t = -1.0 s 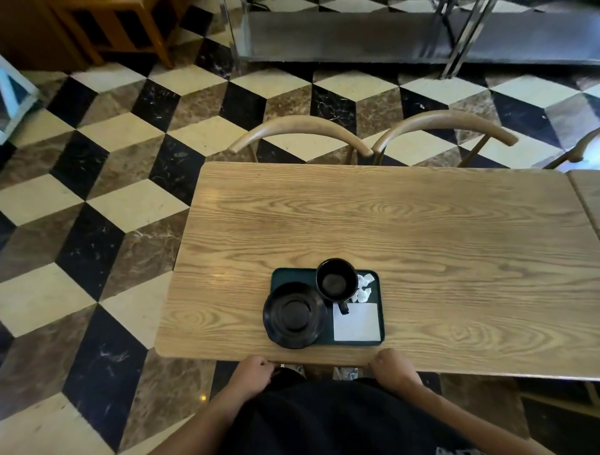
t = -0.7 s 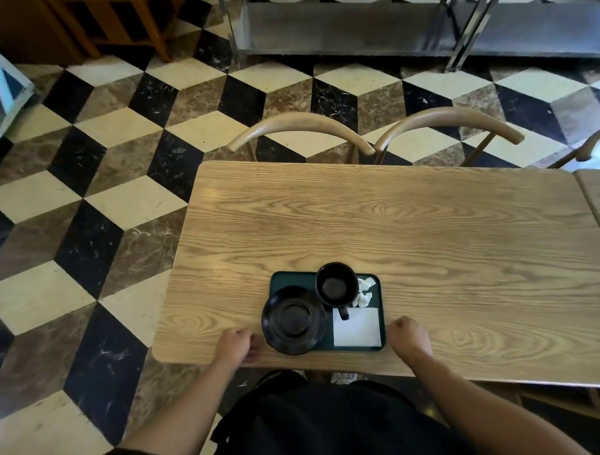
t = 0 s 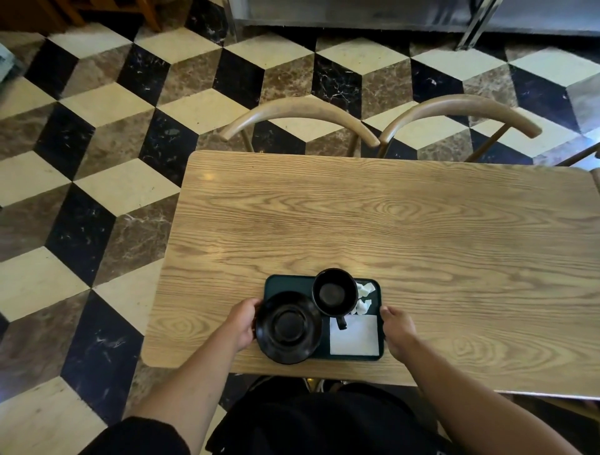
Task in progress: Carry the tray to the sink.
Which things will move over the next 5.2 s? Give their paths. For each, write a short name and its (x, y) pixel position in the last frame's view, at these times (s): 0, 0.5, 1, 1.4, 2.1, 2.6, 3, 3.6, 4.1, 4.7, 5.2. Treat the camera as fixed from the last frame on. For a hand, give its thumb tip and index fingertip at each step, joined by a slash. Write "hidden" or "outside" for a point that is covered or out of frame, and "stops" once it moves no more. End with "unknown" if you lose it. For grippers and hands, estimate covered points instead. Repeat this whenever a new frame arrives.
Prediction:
dark green tray with dishes: (323, 317) (313, 324) (282, 358) (208, 390) (63, 424) outside (2, 278) (1, 186) (43, 129) (91, 53) outside
left hand: (262, 302)/(273, 305) (250, 321)/(258, 324) (212, 378)/(218, 385) (131, 429)/(138, 431) outside outside outside outside outside (47, 31)/(49, 34) outside
right hand: (384, 309)/(371, 314) (372, 308)/(361, 310) (336, 321)/(328, 325) (264, 342)/(255, 347) (110, 358)/(106, 364) (53, 307)/(57, 310) (56, 244)/(60, 247) (55, 172)/(43, 173) (87, 117)/(88, 122) (131, 45)/(130, 49) outside

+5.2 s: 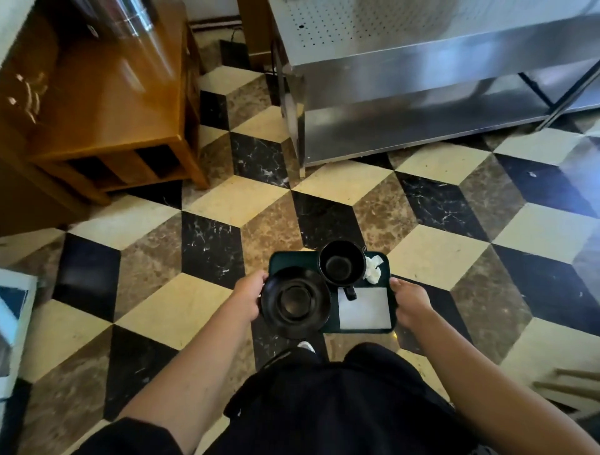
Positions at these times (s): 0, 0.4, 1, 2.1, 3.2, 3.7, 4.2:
dark green tray with dishes: (330, 293) (335, 223) (356, 117) (351, 27) (354, 33) stops
left hand: (269, 281)/(269, 283) (282, 208)/(285, 210) (307, 105)/(313, 108) (311, 8)/(316, 17) (319, 20)/(323, 30) (318, 26)/(324, 33) (318, 27)/(323, 34)
right hand: (390, 282)/(381, 281) (386, 215)/(379, 217) (401, 111)/(394, 112) (389, 23)/(386, 26) (385, 27)/(382, 35) stops

